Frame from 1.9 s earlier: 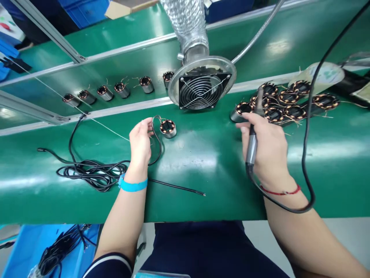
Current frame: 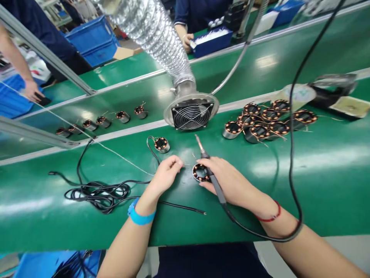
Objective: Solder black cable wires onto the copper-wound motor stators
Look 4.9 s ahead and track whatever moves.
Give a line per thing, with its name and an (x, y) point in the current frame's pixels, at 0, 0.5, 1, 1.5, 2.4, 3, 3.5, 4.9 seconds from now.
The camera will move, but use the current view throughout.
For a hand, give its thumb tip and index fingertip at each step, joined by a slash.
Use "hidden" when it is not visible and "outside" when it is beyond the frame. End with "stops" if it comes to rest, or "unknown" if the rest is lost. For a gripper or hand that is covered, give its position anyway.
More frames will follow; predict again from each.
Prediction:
soldering iron: (212, 176) (208, 180) (210, 179) (207, 180) (228, 178) (228, 183) (222, 182) (249, 181)
copper-wound motor stator: (201, 173) (197, 175) (197, 175) (196, 175) (205, 162) stops
black cable: (180, 206) (180, 206) (180, 206) (180, 206) (191, 183) (196, 185) (195, 181) (190, 169)
left hand: (184, 160)/(180, 166) (185, 162)/(185, 166) (186, 162)/(185, 165) (189, 171)/(182, 174) (196, 184)/(193, 187) (201, 185)/(196, 183) (196, 176)/(192, 184) (191, 167)/(191, 173)
right hand: (201, 180)/(196, 164) (198, 180)/(192, 169) (199, 181)/(191, 168) (197, 182)/(190, 169) (212, 171)/(208, 160) (205, 182)/(206, 167) (202, 180)/(203, 164) (227, 173)/(220, 171)

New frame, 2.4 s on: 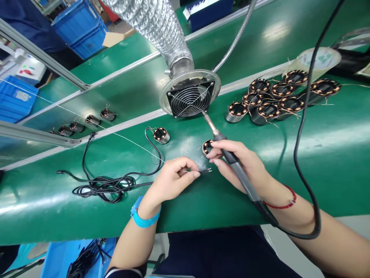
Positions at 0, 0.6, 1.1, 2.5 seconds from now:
soldering iron: (234, 164) (234, 170) (227, 169) (259, 166)
black cable: (194, 172) (198, 173) (198, 170) (193, 158)
left hand: (199, 172)/(197, 176) (205, 173)/(199, 172) (198, 164)/(195, 173) (193, 156)/(193, 161)
right hand: (216, 158)/(210, 146) (209, 169)/(208, 154) (205, 168)/(205, 151) (232, 159)/(225, 157)

